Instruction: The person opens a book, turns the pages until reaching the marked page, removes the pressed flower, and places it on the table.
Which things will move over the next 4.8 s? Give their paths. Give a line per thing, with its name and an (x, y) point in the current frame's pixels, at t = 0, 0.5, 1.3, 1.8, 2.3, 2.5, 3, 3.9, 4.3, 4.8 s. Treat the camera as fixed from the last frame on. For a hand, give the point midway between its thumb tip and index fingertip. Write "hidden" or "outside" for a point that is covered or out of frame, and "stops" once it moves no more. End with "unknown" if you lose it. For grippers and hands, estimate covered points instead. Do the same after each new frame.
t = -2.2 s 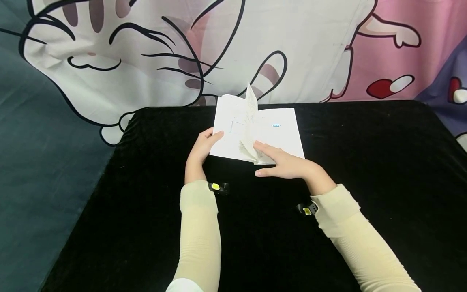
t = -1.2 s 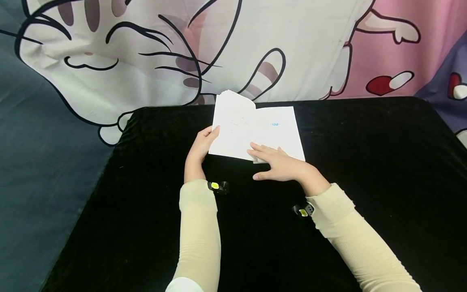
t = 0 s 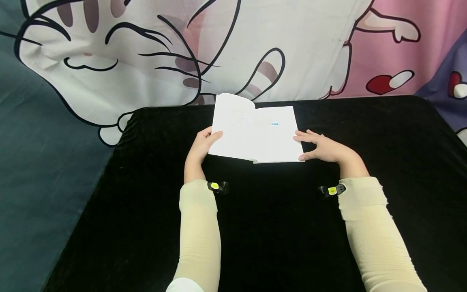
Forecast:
left hand: (222, 131) (222, 131) (222, 132) (221, 129) (223, 131) (222, 130) (222, 130) (217, 126) (214, 125) (223, 131)
right hand: (297, 148) (300, 141) (257, 155) (249, 164) (252, 163) (269, 154) (296, 147) (297, 143) (294, 135) (256, 153)

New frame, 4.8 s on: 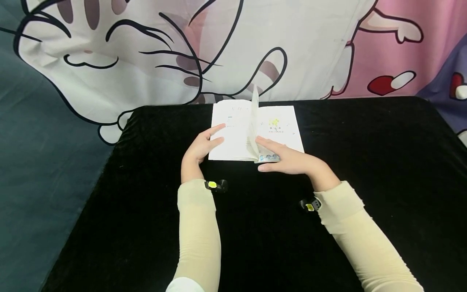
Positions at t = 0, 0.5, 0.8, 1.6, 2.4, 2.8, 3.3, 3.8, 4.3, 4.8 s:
left hand: (224, 131) (218, 122) (219, 124) stops
right hand: (258, 152) (252, 159) (252, 161) (276, 136) (280, 132) stops

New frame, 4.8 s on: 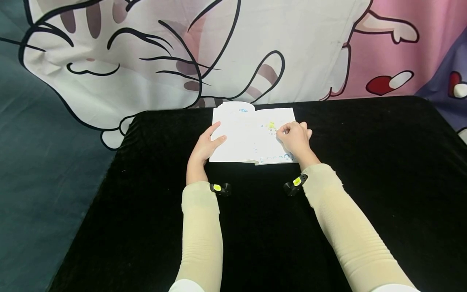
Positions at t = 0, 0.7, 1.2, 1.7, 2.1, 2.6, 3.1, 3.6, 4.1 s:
yellow pressed flower: (271, 127) (271, 128) (272, 128) (286, 117) (318, 120) (322, 125) (322, 128) stops
right hand: (281, 133) (279, 133) (281, 133) (295, 122) (324, 125) (330, 131) (329, 130) (327, 112) (339, 109)

